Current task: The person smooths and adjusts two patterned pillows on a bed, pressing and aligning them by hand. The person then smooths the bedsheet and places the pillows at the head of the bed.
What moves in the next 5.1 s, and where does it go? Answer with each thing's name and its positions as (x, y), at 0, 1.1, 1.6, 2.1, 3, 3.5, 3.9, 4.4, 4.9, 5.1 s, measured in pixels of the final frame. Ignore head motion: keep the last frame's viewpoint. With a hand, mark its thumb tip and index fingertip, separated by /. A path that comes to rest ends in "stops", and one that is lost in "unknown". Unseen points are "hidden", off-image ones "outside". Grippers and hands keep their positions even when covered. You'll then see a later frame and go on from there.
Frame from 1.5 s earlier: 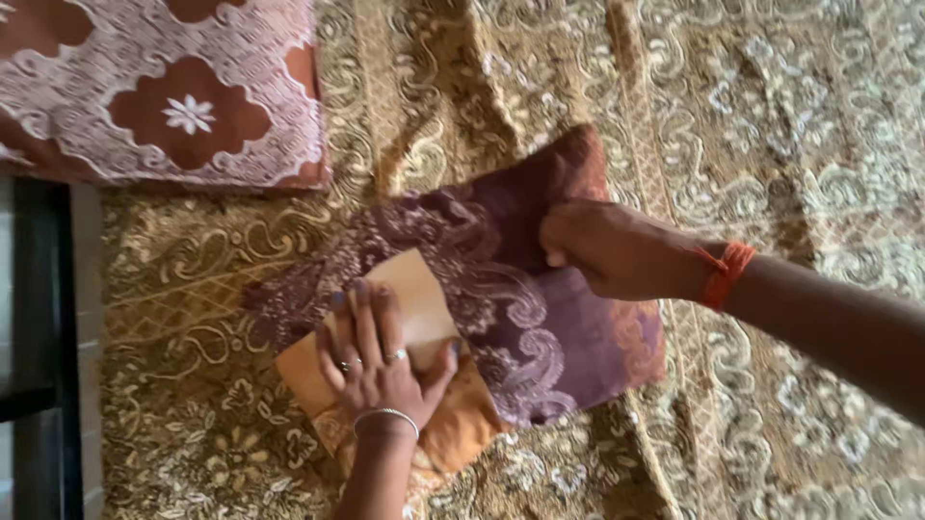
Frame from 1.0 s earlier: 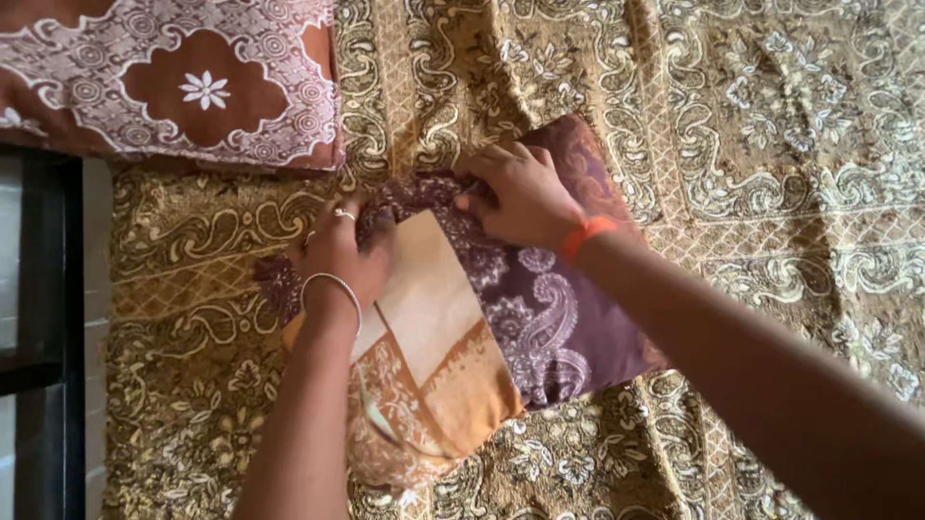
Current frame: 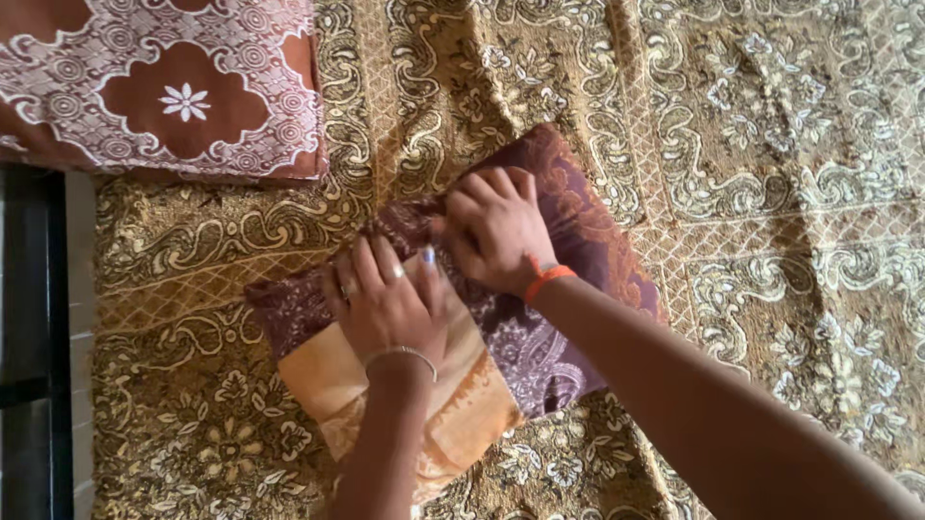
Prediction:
purple and orange patchwork pillow: (465, 311) (468, 309) (462, 315) (462, 313) (458, 310) (445, 308) (430, 300) (433, 307) (441, 307) (438, 300)
left hand: (424, 253)/(376, 240) (316, 286)/(314, 273) (312, 255)/(306, 268) (337, 279)/(323, 241) (314, 266)/(301, 261) (260, 245)/(273, 231) (344, 275)/(296, 217) (351, 284)/(304, 217) (377, 271)/(357, 226) (395, 283)/(374, 229)
right hand: (442, 227)/(453, 215) (439, 199)/(452, 192) (444, 196)/(450, 183) (435, 195)/(437, 170) (325, 410)/(368, 374) (330, 324)/(323, 324) (338, 414)/(376, 390) (322, 430)/(338, 429) (388, 297)/(380, 231) (456, 287)/(448, 235)

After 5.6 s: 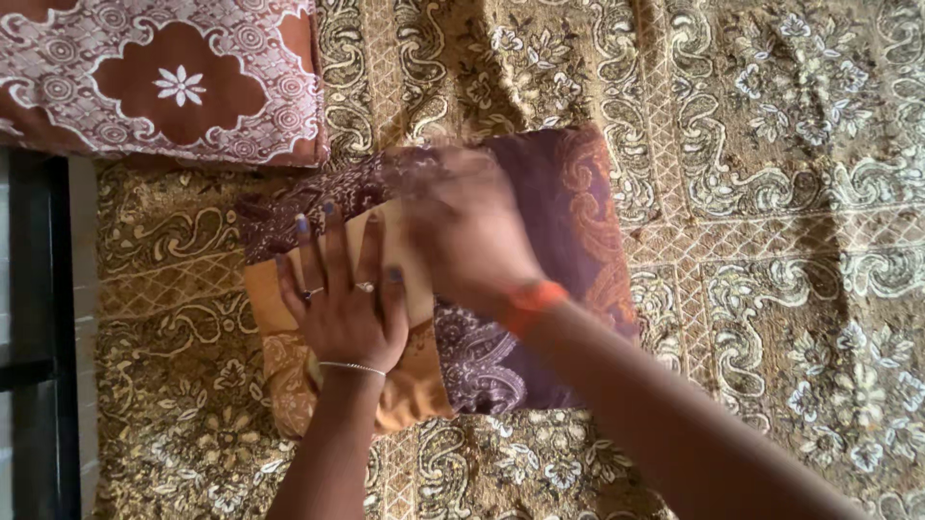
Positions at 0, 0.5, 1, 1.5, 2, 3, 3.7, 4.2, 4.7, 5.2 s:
purple and orange patchwork pillow: (441, 282) (449, 279) (432, 274) (430, 269) (441, 289) (32, 451) (71, 441) (74, 429) (80, 418) (61, 415)
left hand: (390, 267)/(368, 213) (392, 274)/(354, 224) (372, 350)/(340, 298) (368, 339)/(333, 285) (324, 294)/(275, 273) outside outside outside outside outside
right hand: (421, 220)/(406, 200) (522, 165)/(547, 133) (474, 352)/(469, 281) (542, 303)/(553, 236) (560, 242)/(585, 178) (78, 314)/outside (36, 267)/outside (74, 250)/(149, 199) (83, 239)/(139, 202) (51, 221)/(108, 179)

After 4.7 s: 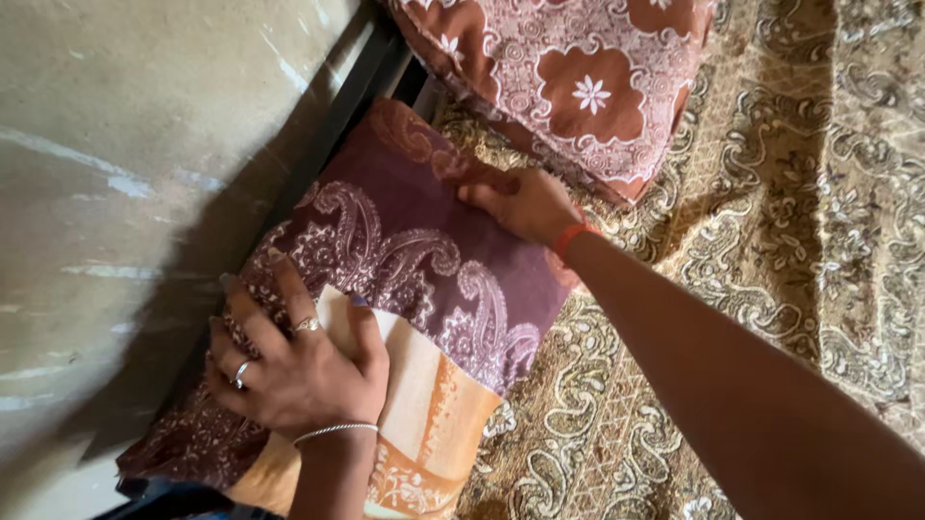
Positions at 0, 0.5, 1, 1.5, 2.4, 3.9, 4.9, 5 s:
purple and orange patchwork pillow: (376, 318) (375, 309) (388, 315) (390, 327) (395, 302) stops
gold patterned bedsheet: (737, 282) (737, 282) (737, 282) (737, 282) (737, 282) (737, 282) (683, 490) (688, 491)
left hand: (359, 297)/(277, 261) (378, 283)/(306, 246) (371, 298)/(316, 258) (383, 313)/(314, 274) (489, 330)/(414, 302) outside (220, 485)/(211, 513) (222, 486)/(210, 518)
right hand: (462, 194)/(486, 185) (471, 174)/(495, 162) (510, 238)/(518, 191) (563, 364)/(581, 311) (619, 388)/(623, 337) outside outside outside

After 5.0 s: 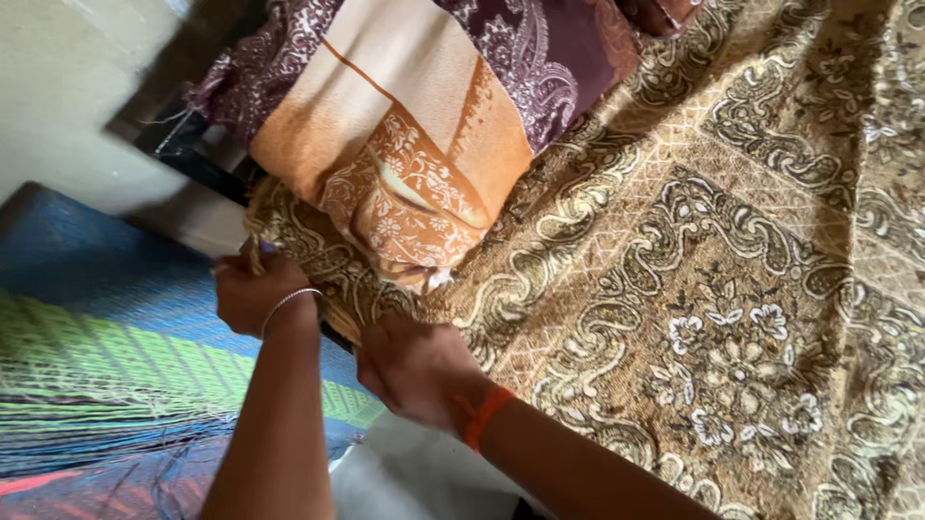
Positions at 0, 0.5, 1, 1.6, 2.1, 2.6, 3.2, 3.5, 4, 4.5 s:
gold patterned bedsheet: (701, 246) (717, 267) (777, 307) (880, 361) (866, 363) (844, 342) (788, 334) (774, 330) (754, 333) (759, 344)
left hand: (266, 239)/(252, 265) (273, 246)/(223, 264) (509, 319)/(444, 291) (567, 360)/(514, 325) (638, 346)/(575, 305) (704, 317)/(662, 259) stops
right hand: (365, 361)/(380, 354) (409, 413)/(374, 376) (572, 507)/(579, 438) outside (727, 455)/(718, 417) (755, 328)/(768, 275) (873, 293)/(875, 279) (858, 262)/(883, 286) (850, 252)/(862, 265) outside

